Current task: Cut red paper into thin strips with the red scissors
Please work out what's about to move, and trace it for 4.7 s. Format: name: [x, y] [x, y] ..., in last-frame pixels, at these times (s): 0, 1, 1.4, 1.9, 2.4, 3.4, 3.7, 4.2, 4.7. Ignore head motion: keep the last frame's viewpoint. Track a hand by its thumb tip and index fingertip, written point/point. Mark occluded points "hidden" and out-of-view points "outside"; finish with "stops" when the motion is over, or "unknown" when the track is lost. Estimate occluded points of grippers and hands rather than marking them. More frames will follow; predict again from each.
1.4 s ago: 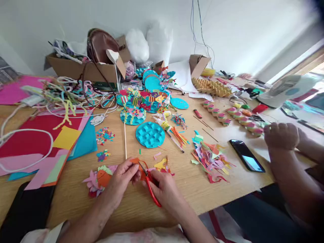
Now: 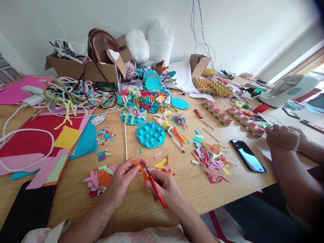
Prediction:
red scissors: [153, 184] [162, 169] [157, 170] [154, 170] [155, 170] [154, 188] [153, 188] [152, 185] [153, 187]
orange paper piece: [141, 169] [145, 182] [135, 178] [130, 172] [131, 171] [128, 169] stops
left hand: [140, 166]/[145, 163] [142, 177]/[147, 180] [139, 167]/[138, 164] [146, 168]/[141, 175] [144, 167]/[141, 174] [142, 167]/[140, 174] [142, 167]/[140, 175] [141, 167]/[141, 173] [143, 169]/[143, 175]
right hand: [144, 181]/[153, 189] [150, 169]/[156, 169] [151, 171]/[152, 170] [146, 173]/[149, 172] [147, 172]/[150, 171] [147, 187]/[153, 192] stops

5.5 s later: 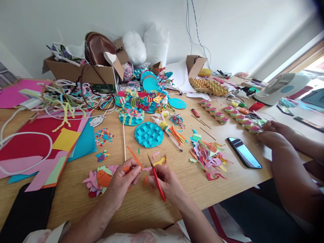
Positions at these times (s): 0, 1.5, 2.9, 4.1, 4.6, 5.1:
red scissors: [156, 178] [180, 134] [152, 166] [149, 181] stops
orange paper piece: [128, 169] [131, 179] [134, 156] [129, 153] stops
left hand: [141, 166]/[139, 175] [137, 161]/[142, 170] [142, 165]/[142, 169] [138, 162]/[137, 165] stops
right hand: [146, 177]/[153, 181] [179, 132]/[180, 130] [140, 167]/[147, 168] [145, 179]/[151, 184] stops

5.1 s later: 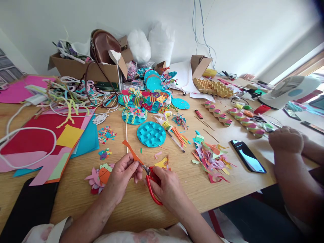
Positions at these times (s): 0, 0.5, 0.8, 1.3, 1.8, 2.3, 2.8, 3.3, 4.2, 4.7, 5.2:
orange paper piece: [133, 153] [132, 153] [135, 155] [136, 154] [136, 156] [136, 155] [136, 157] stops
left hand: [141, 162]/[140, 165] [139, 160]/[138, 165] [143, 164]/[142, 169] [141, 162]/[141, 166] [143, 164]/[142, 170] [141, 161]/[141, 166] [142, 165]/[142, 170] [143, 164]/[141, 173] [142, 165]/[142, 171] [137, 159]/[138, 164] [139, 160]/[140, 165]

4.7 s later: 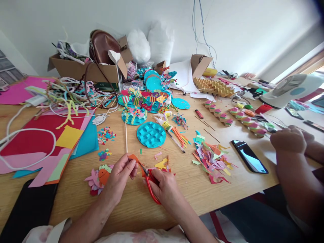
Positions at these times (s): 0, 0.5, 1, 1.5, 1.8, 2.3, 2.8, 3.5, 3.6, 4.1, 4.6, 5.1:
red scissors: [150, 181] [149, 181] [149, 181] [150, 181] [150, 181] [149, 182] [148, 182] [155, 180] [156, 181] [158, 174] [157, 175] [188, 137]
orange paper piece: [135, 159] [135, 160] [136, 161] [137, 161] [138, 164] [139, 166] [139, 167] [145, 176] [146, 175] [145, 174] [147, 175] [148, 176]
left hand: [137, 160]/[137, 165] [138, 161]/[139, 166] [139, 163]/[139, 167] [141, 165]/[140, 169] [142, 167]/[142, 172] [140, 168]/[146, 163] [140, 168]/[146, 168] [144, 166]/[143, 168] [143, 165]/[143, 167] [142, 165]/[142, 165] [145, 167]/[147, 167] [146, 170]/[146, 175]
right hand: [147, 179]/[154, 186] [146, 180]/[154, 185] [146, 179]/[152, 186] [147, 178]/[153, 186] [146, 179]/[152, 185] [144, 181]/[150, 187] [142, 180]/[152, 186] [149, 174]/[150, 190] [153, 174]/[152, 190] [153, 171]/[155, 174] [154, 173]/[157, 179] [186, 140]/[186, 143]

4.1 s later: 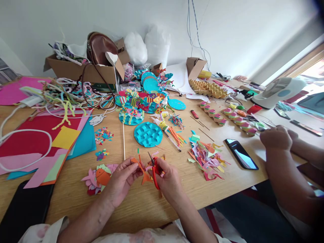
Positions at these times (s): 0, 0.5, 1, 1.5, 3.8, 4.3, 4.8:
red scissors: [154, 171] [154, 173] [184, 136] [179, 134] [166, 145] stops
left hand: [139, 163]/[139, 163] [143, 165]/[144, 165] [144, 168]/[143, 173] [142, 169]/[146, 170] unknown
right hand: [150, 169]/[152, 172] [151, 171]/[154, 177] [182, 139]/[182, 142] [179, 134]/[181, 134] [162, 143]/[165, 146] stops

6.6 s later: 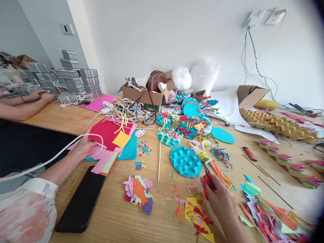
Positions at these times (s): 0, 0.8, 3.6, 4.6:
red scissors: [207, 183] [207, 183] [192, 205] hidden
red paper sheet: [106, 132] [106, 132] [136, 229] hidden
yellow paper square: [122, 140] [122, 140] [122, 140] [134, 132]
left hand: [101, 143]/[95, 126] [97, 133]/[95, 131] [182, 203]/[181, 218] [132, 138]/[132, 133]
right hand: [202, 178]/[204, 184] [203, 179]/[204, 182] [174, 214]/[170, 193] unknown

